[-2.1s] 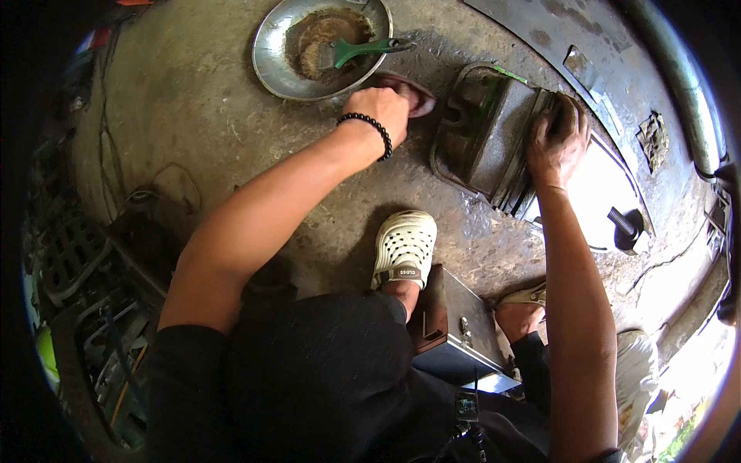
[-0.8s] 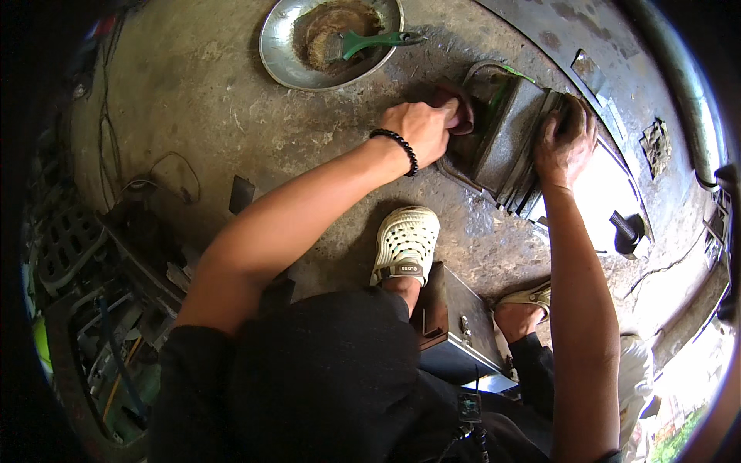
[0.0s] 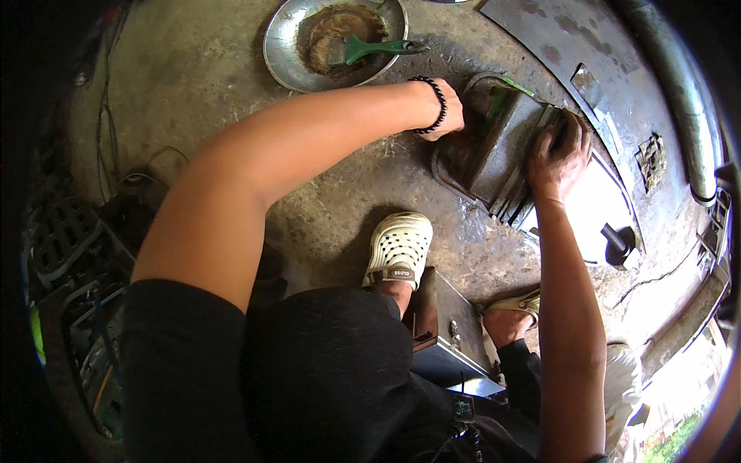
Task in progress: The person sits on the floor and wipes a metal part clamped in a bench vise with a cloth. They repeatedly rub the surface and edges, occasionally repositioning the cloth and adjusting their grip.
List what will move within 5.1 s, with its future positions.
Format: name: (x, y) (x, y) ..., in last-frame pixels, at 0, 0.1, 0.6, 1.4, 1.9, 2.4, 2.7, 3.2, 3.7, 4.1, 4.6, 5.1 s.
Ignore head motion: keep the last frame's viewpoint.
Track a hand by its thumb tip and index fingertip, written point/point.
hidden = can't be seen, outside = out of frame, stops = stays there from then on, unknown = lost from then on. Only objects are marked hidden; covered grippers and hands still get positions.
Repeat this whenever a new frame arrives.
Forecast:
dirty purplish-gray cloth rag: (461, 130) (462, 125) (461, 125) (434, 119) (417, 116) (449, 96) (457, 102) (460, 105) (459, 102) (462, 104) (461, 107) (425, 139)
left hand: (436, 126)/(441, 125) (430, 128)/(447, 121) (442, 135)/(455, 117) (444, 132)/(440, 127) (408, 125)/(407, 113) (459, 114)/(453, 98) (464, 120)/(453, 99) (474, 118)/(451, 95) (469, 114)/(452, 96) (459, 110)/(452, 96) (469, 117)/(454, 92) (437, 125)/(443, 120)

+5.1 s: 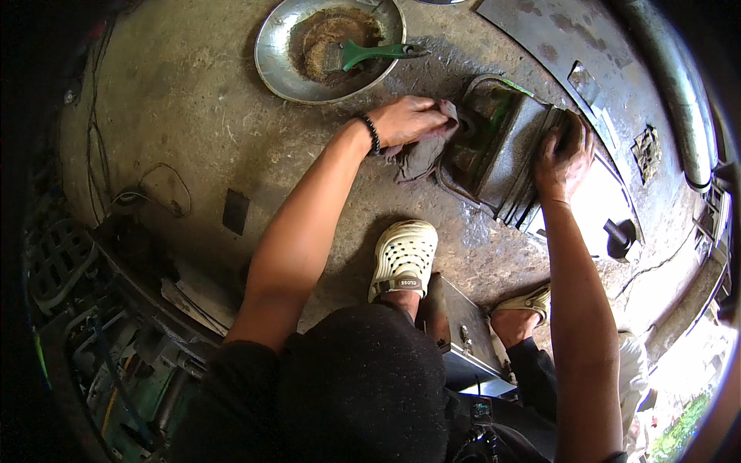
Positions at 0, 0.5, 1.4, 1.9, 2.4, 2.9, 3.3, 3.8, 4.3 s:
dirty purplish-gray cloth rag: (426, 145) (423, 113) (417, 126) (414, 133) (431, 139) (446, 125) (453, 117) (460, 115) (461, 118)
left hand: (438, 130)/(444, 124) (452, 125)/(447, 111) (449, 113)/(446, 108) (428, 104)/(419, 101) (431, 119)/(433, 114) (451, 134)/(448, 122) (467, 128)/(445, 109) stops

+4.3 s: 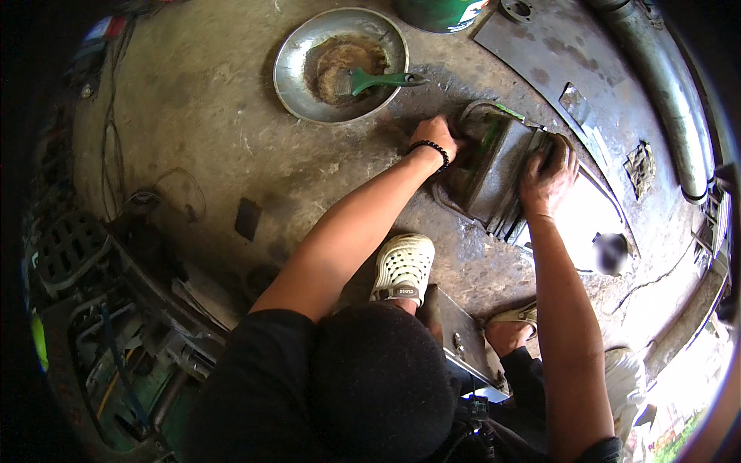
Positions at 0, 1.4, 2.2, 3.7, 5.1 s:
dirty purplish-gray cloth rag: (456, 135) hidden hidden hidden (635, 327)
left hand: (463, 142)/(444, 129) (447, 136)/(442, 130) (436, 136)/(431, 129) unknown
right hand: (541, 151)/(552, 134) (534, 138)/(544, 125) (527, 140)/(536, 124) (665, 173)/(666, 149) (624, 310)/(643, 295)

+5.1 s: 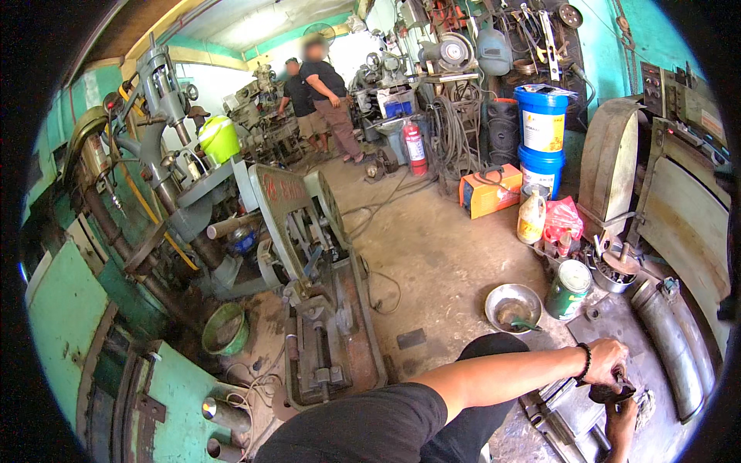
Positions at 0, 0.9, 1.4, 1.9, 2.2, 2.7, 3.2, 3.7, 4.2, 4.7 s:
dirty purplish-gray cloth rag: (613, 391) (610, 375) (616, 378) (623, 379) (626, 379) (626, 377) (628, 377) (631, 377) (632, 380) (622, 390)
left hand: (611, 392)/(615, 377) (604, 359)/(601, 352) (613, 355)/(613, 347) (604, 386)/(602, 383) (601, 392)/(603, 385) (607, 391)/(604, 387) (602, 399)/(609, 388) (603, 403)/(619, 382) (618, 394)/(639, 358) (599, 402)/(635, 365)
right hand: (608, 403)/(618, 394) (631, 390)/(636, 384) (637, 381)/(638, 381) (637, 375)/(629, 369) (640, 375)/(628, 368) (640, 374)/(628, 364) (636, 380)/(642, 374) (639, 382)/(642, 373) (642, 380)/(644, 369) (638, 378)/(634, 369)

